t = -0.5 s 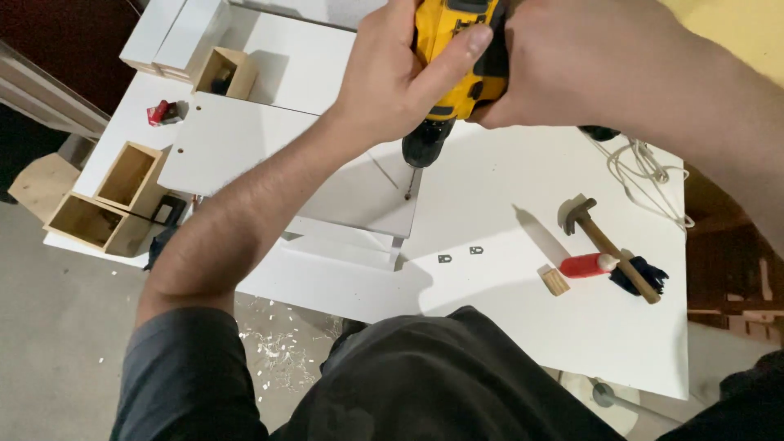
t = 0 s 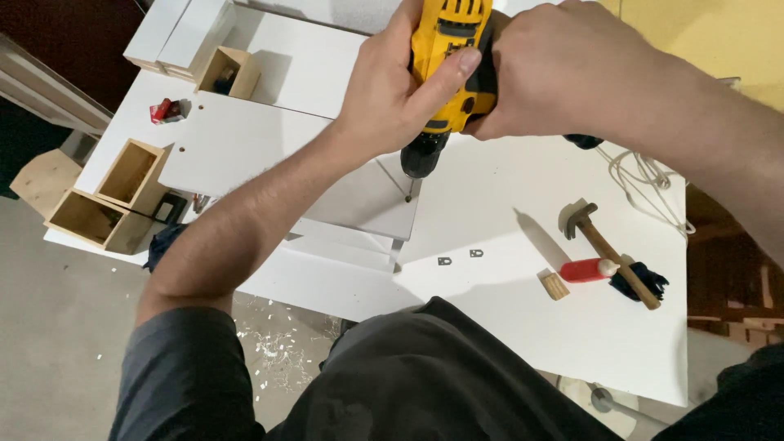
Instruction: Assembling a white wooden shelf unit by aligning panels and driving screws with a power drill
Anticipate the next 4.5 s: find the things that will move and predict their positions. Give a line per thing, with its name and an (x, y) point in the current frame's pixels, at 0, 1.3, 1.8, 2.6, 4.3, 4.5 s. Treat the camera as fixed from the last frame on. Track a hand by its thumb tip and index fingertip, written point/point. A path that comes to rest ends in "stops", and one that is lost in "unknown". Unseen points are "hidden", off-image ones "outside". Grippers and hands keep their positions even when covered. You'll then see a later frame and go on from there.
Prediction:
yellow and black cordless drill: (451, 80) (455, 87) (456, 104) (451, 113) (466, 45) (477, 13)
left hand: (468, 55)/(450, 24) (470, 88)/(430, 63) (473, 105)/(428, 69) (469, 120)/(420, 75) (489, 32)/outside outside
right hand: (480, 120)/(517, 82) (483, 124)/(502, 90) (483, 130)/(507, 97) (480, 136)/(508, 106) (479, 84)/(506, 29) (490, 61)/outside

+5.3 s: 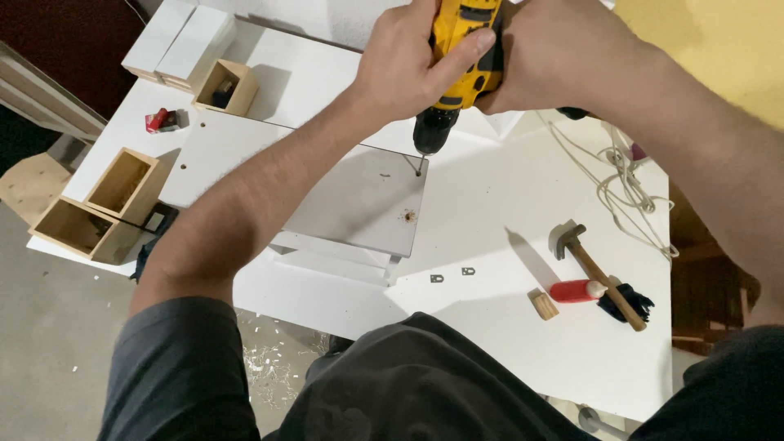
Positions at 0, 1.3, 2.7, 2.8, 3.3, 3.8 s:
yellow and black cordless drill: (463, 64) (453, 84) (451, 84) (451, 79) (470, 48) (645, 235)
left hand: (484, 36)/(447, 27) (475, 85)/(453, 36) (473, 76)/(441, 51) (473, 73)/(437, 52) (461, 35)/(444, 12) (324, 253)/(333, 220)
right hand: (495, 92)/(505, 64) (481, 115)/(502, 82) (478, 114)/(500, 85) (475, 110)/(496, 80) (491, 92)/(527, 67) (659, 212)/(664, 205)

